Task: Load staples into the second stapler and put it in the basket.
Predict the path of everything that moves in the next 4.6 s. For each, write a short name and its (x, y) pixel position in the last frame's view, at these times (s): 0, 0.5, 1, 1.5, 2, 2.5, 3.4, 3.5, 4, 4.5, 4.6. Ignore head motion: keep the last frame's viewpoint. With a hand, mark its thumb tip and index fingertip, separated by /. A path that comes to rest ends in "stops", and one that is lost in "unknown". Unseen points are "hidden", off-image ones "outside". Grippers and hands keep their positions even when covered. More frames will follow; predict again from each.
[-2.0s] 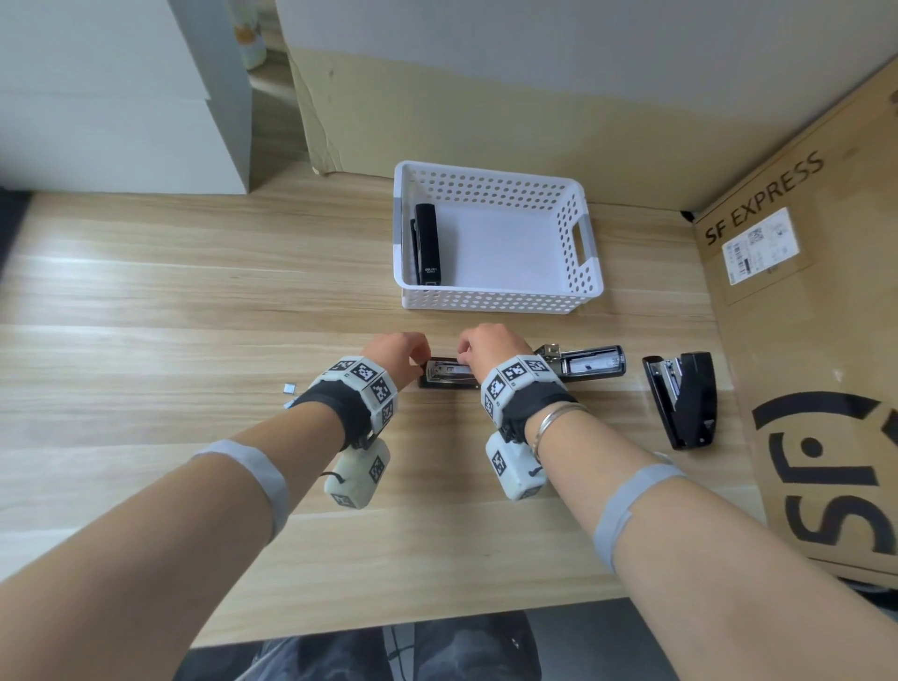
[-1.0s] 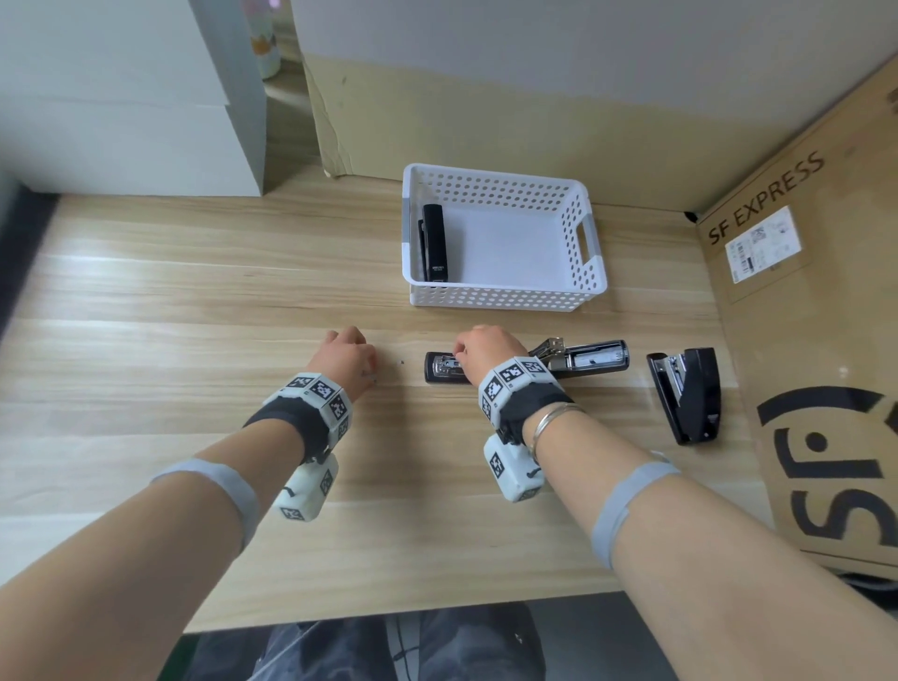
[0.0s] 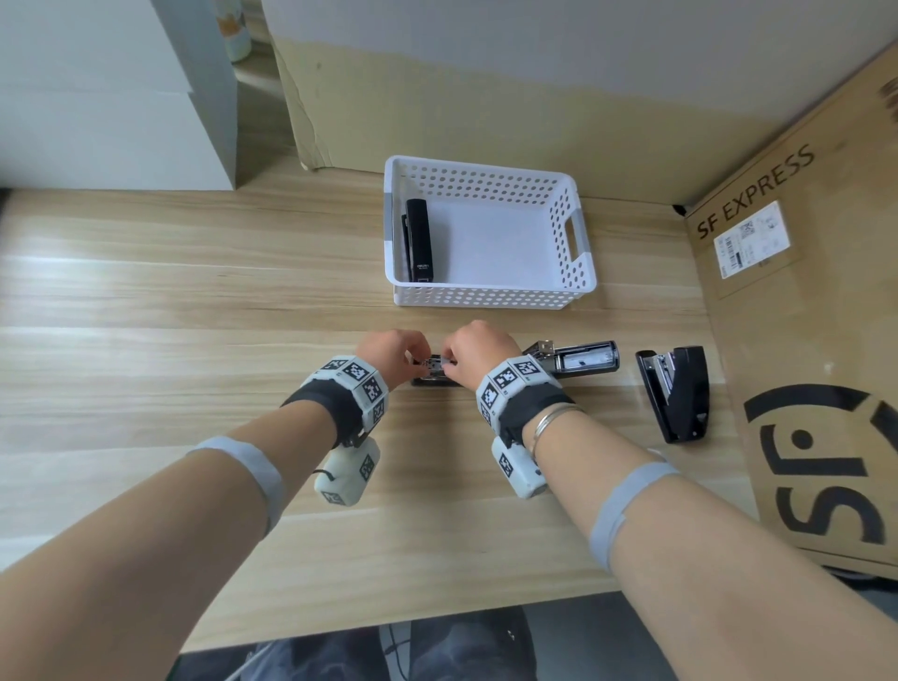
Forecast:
bunch of small staple strips: (280, 388) (280, 388) (280, 388) (280, 388) (343, 379) (348, 373) (374, 366) (374, 366) (374, 366) hidden hidden
left hand: (425, 369)/(425, 357) (427, 367)/(424, 358) (427, 368)/(424, 360) (316, 361)/(340, 353) (339, 379)/(343, 371) (339, 372)/(343, 361) (351, 348)/(352, 344) (347, 349)/(350, 345) (351, 375)/(352, 368) (406, 355)/(404, 347) (422, 350)/(421, 342)
right hand: (447, 356)/(444, 362) (446, 358)/(447, 364) (443, 359)/(449, 359) (457, 351)/(447, 356) (452, 354)/(443, 359) (454, 350)/(447, 357) (435, 356)/(431, 359) (436, 357)/(432, 360) (435, 358)/(432, 360) (441, 354)/(435, 347) (433, 352)/(431, 338)

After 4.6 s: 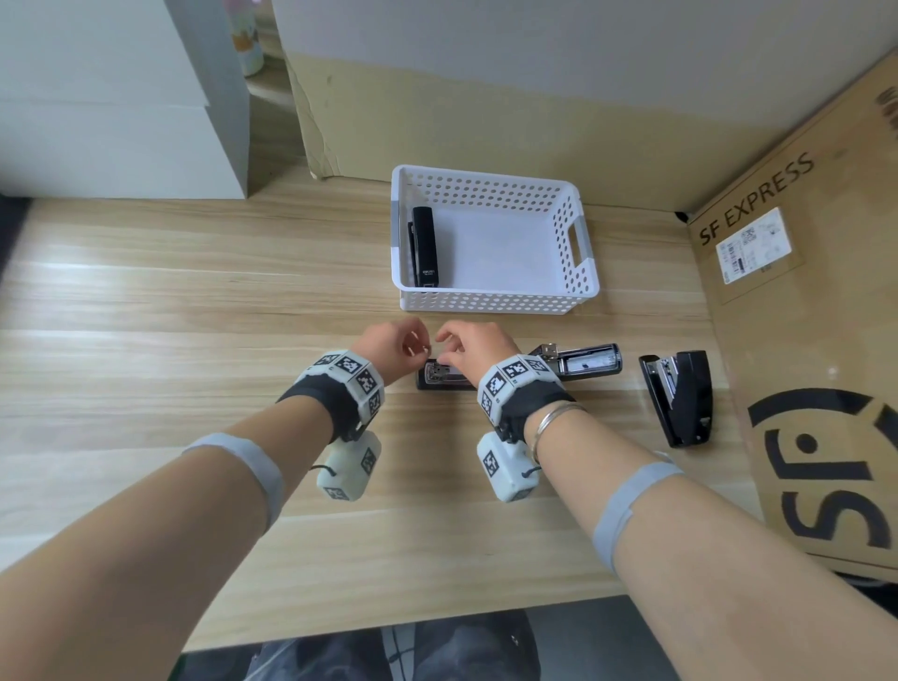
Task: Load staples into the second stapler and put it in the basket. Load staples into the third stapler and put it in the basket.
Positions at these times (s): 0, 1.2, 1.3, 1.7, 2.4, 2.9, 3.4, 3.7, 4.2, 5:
grey and black stapler: (523, 365) (524, 366) (524, 366) (519, 368) (501, 370) (446, 370) (461, 367) (468, 341) (480, 219) (467, 242)
left hand: (428, 354)/(427, 346) (415, 366)/(427, 356) (413, 365)/(427, 357) (412, 372)/(425, 356) (428, 386)/(429, 358) (427, 388)/(426, 360) (426, 386)/(432, 356) (429, 356)/(445, 323) (409, 219)/(417, 202) (399, 217)/(406, 214)
right hand: (438, 356)/(437, 342) (442, 367)/(438, 361) (445, 365)/(439, 361) (489, 337)/(475, 342) (580, 359)/(560, 339) (452, 378)/(450, 358) (494, 393)/(474, 355) (501, 369)/(497, 344) (492, 255)/(507, 241) (457, 237)/(492, 223)

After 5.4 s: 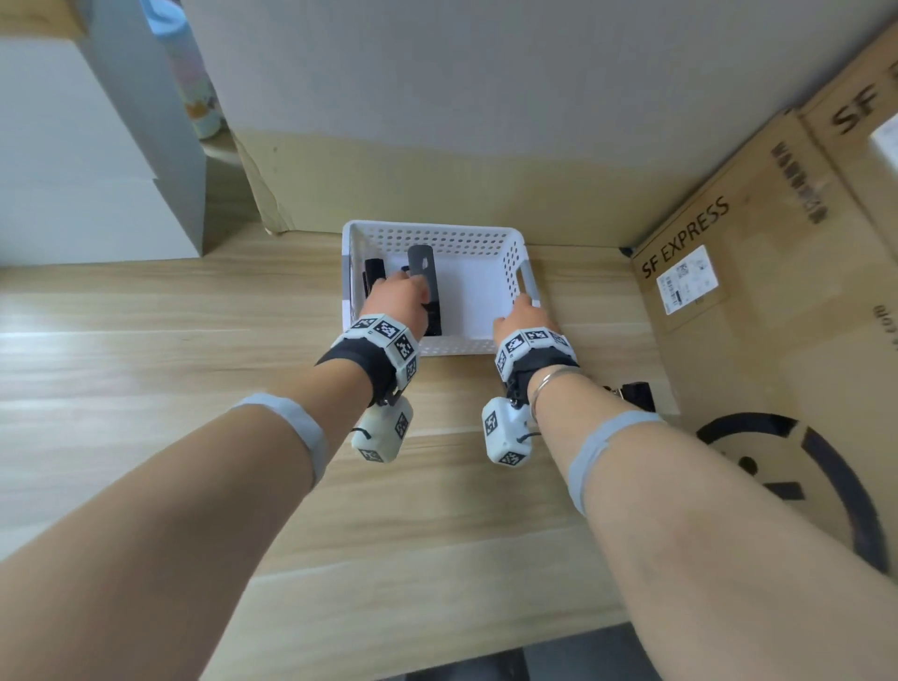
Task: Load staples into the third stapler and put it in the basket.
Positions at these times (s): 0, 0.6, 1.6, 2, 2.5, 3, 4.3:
glossy black stapler: (634, 400) (622, 408) (446, 410) (449, 407) (448, 408) (452, 414) (426, 423)
left hand: (408, 301)/(423, 296) (473, 395)/(485, 393) (402, 417)/(403, 394) (410, 416)/(405, 403) (410, 417)/(402, 402) (367, 415)/(366, 409) (361, 416)/(366, 407)
right hand: (511, 320)/(521, 306) (630, 410)/(640, 372) (452, 387)/(449, 373) (487, 410)/(486, 405) (493, 411)/(479, 397) (483, 424)/(465, 414) (387, 416)/(384, 406)

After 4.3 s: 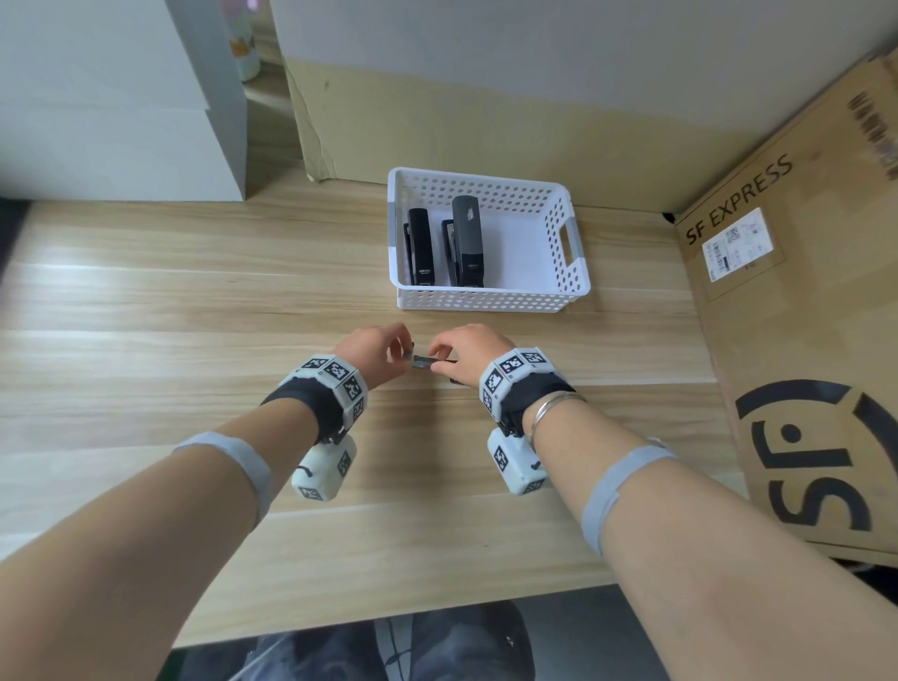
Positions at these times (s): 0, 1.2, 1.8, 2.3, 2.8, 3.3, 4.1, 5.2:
glossy black stapler: (470, 369) (500, 370) (510, 370) (510, 370) (502, 371) (502, 371) (510, 368) (503, 370)
left hand: (405, 361)/(409, 353) (415, 360)/(418, 354) (404, 360)/(403, 355) (402, 358)/(403, 353) (415, 357)/(418, 350) (424, 354)/(420, 340) (376, 362)/(384, 345) (411, 346)/(406, 337)
right hand: (432, 361)/(427, 353) (430, 344)/(423, 341) (431, 357)/(433, 357) (438, 356)/(444, 356) (415, 357)/(415, 339) (422, 351)/(424, 339) (427, 360)/(430, 356) (411, 347)/(406, 341)

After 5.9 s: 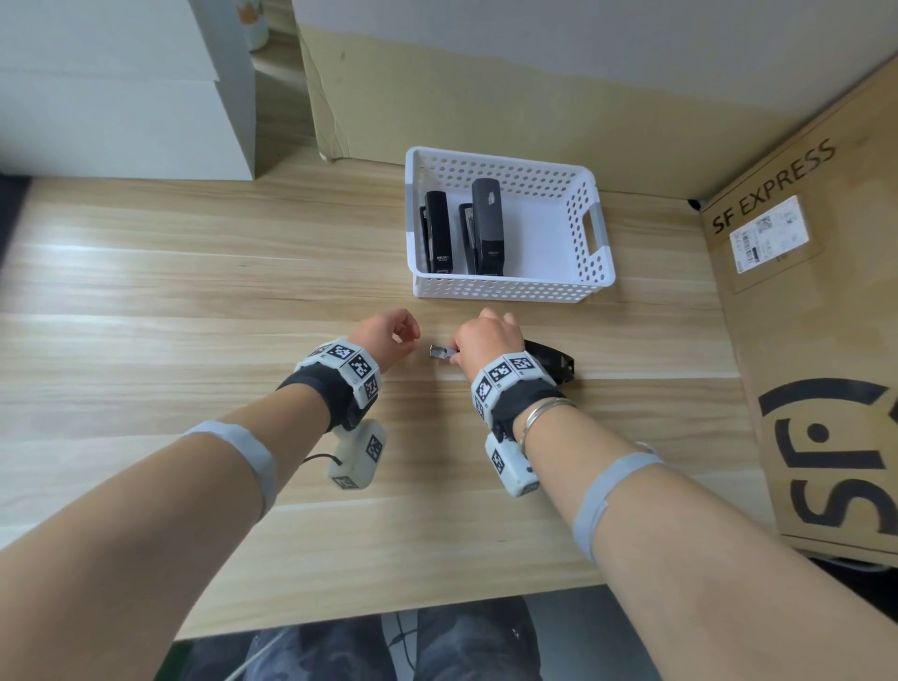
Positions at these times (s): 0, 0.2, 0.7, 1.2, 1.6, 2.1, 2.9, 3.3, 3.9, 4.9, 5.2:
glossy black stapler: (533, 362) (533, 362) (535, 363) (532, 362) (535, 363) (538, 361) (533, 360) (535, 361) (528, 365) (532, 362) (511, 367)
bunch of small staple strips: hidden hidden hidden hidden hidden hidden hidden (374, 365) (429, 331) hidden hidden
left hand: (414, 344)/(417, 337) (407, 343)/(412, 338) (349, 378)/(349, 353) (333, 388)/(340, 377) (377, 352)/(377, 349) (430, 328)/(424, 314) (384, 367)/(385, 337) (372, 366)/(372, 355) (429, 339)/(427, 329) (396, 341)/(418, 344) (406, 349)/(420, 350)
right hand: (451, 349)/(453, 350) (447, 345)/(453, 350) (468, 345)/(462, 340) (457, 342)/(450, 351) (455, 336)/(448, 339) (422, 331)/(423, 324) (441, 346)/(449, 346) (450, 344)/(455, 338) (426, 334)/(431, 329) (433, 344)/(444, 345) (492, 328)/(487, 325)

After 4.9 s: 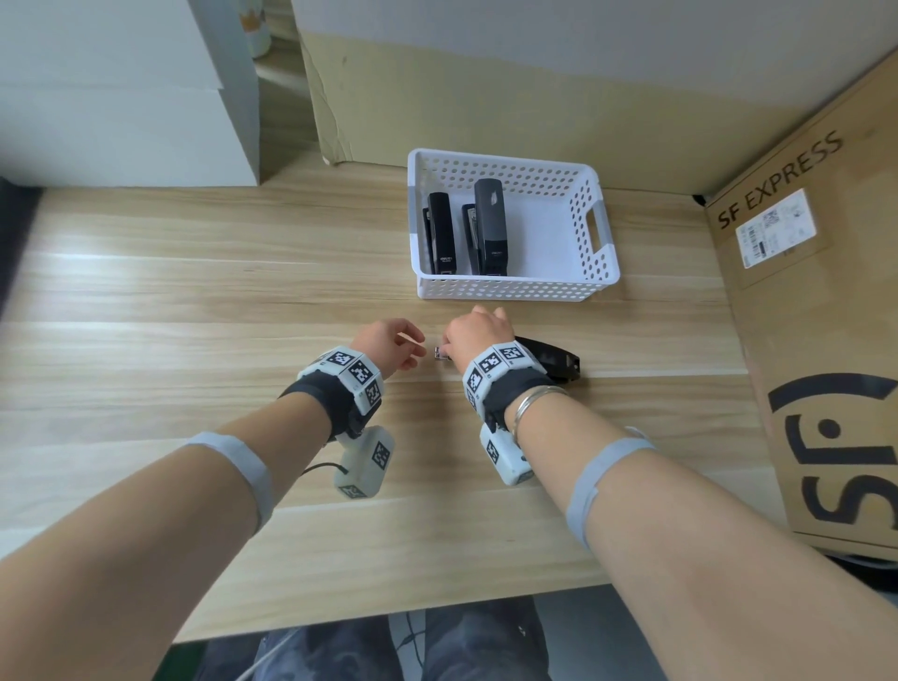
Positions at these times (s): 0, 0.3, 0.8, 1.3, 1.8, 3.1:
glossy black stapler: (537, 361) (516, 366) (521, 360) (527, 359) (526, 359) (543, 210)
left hand: (402, 343)/(423, 345) (411, 350)/(425, 351) (442, 365)/(446, 360) (472, 370)/(482, 370) (476, 363)/(483, 371) (416, 208)/(420, 198)
right hand: (438, 345)/(449, 346) (497, 328)/(492, 324) (555, 385)/(543, 363) (557, 377)/(549, 368) (549, 378)/(548, 368) (532, 220)/(551, 230)

